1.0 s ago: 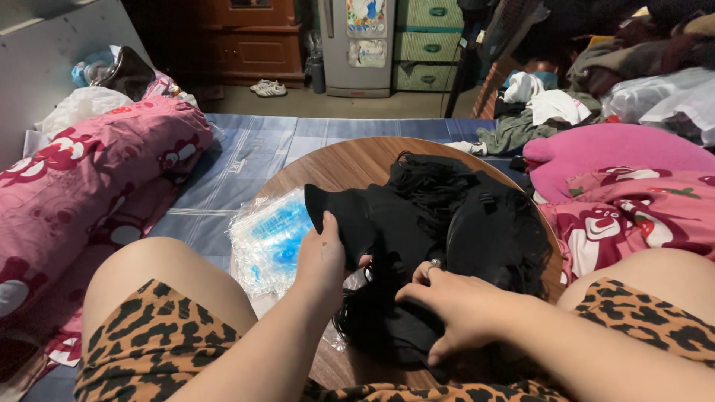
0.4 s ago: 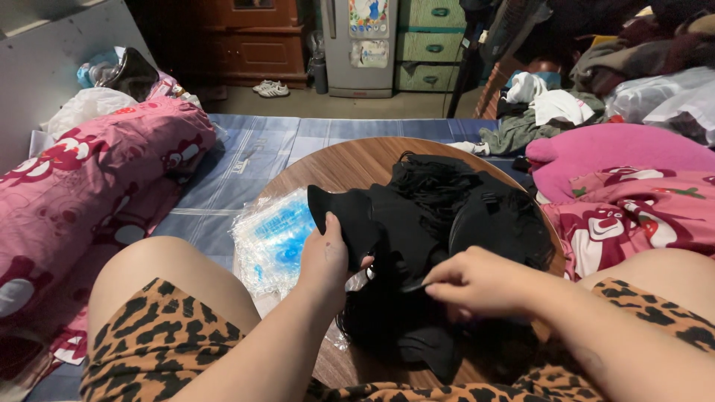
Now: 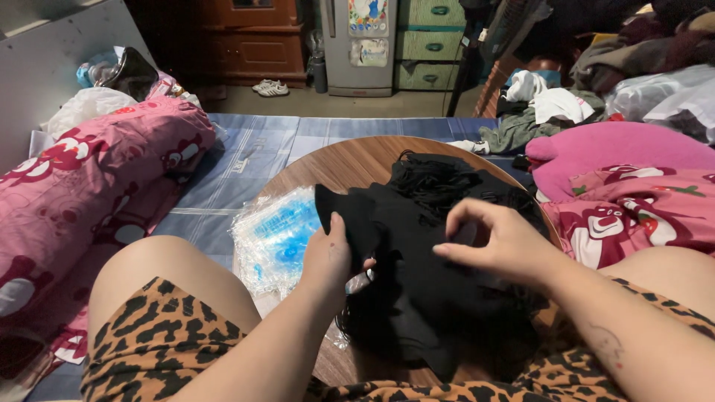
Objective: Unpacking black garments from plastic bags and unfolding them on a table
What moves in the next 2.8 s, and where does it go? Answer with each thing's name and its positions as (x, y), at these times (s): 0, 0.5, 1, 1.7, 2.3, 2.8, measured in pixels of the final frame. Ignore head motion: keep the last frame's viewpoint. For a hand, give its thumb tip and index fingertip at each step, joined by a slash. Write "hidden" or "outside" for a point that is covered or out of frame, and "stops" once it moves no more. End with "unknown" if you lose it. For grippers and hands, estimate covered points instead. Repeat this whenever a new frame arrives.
black fabric mask stack: (353, 227) (375, 228) (408, 251) (413, 253) (411, 255) (413, 267)
black fabric mask: (438, 279) (448, 241) (435, 246) (429, 251) (420, 255) (419, 270)
left hand: (336, 210)/(346, 226) (357, 214)/(365, 229) (393, 212)/(426, 238) (389, 214)/(431, 239) (416, 240)/(423, 263) (422, 245)/(417, 275)
right hand: (443, 254)/(444, 233) (456, 208)/(453, 200) (436, 214)/(435, 208) (429, 221)/(427, 215) (422, 230)/(417, 194) (418, 234)/(405, 216)

